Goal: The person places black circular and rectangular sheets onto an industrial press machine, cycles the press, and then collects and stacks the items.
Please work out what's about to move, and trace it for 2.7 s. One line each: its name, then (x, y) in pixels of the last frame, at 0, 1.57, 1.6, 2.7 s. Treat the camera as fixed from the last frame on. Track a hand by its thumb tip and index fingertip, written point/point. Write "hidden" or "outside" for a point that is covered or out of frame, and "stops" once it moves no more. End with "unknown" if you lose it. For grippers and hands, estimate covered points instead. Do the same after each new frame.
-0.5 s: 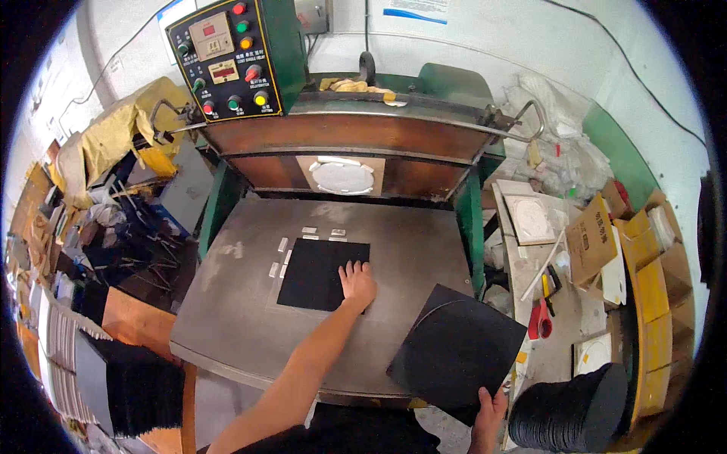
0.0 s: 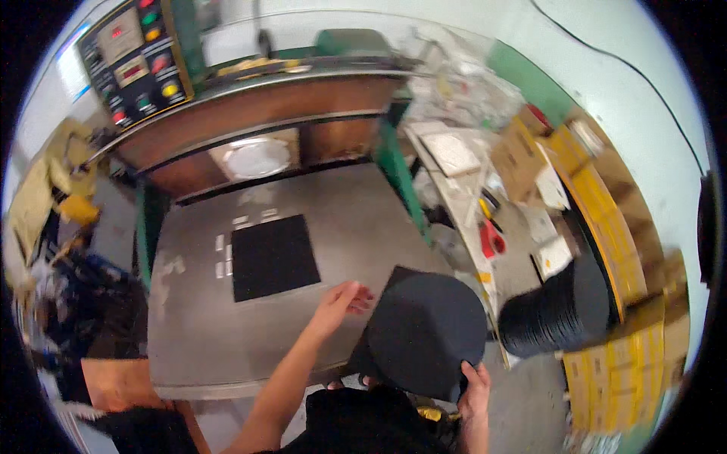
black circular sheet: (427, 333) (616, 316) (616, 316) hidden
left hand: (354, 285)/(366, 291) (462, 347)/(455, 337) (436, 359)/(427, 345) unknown
right hand: (465, 365)/(467, 352) (457, 407)/(452, 407) (464, 401)/(458, 401) (380, 375)/(385, 376)

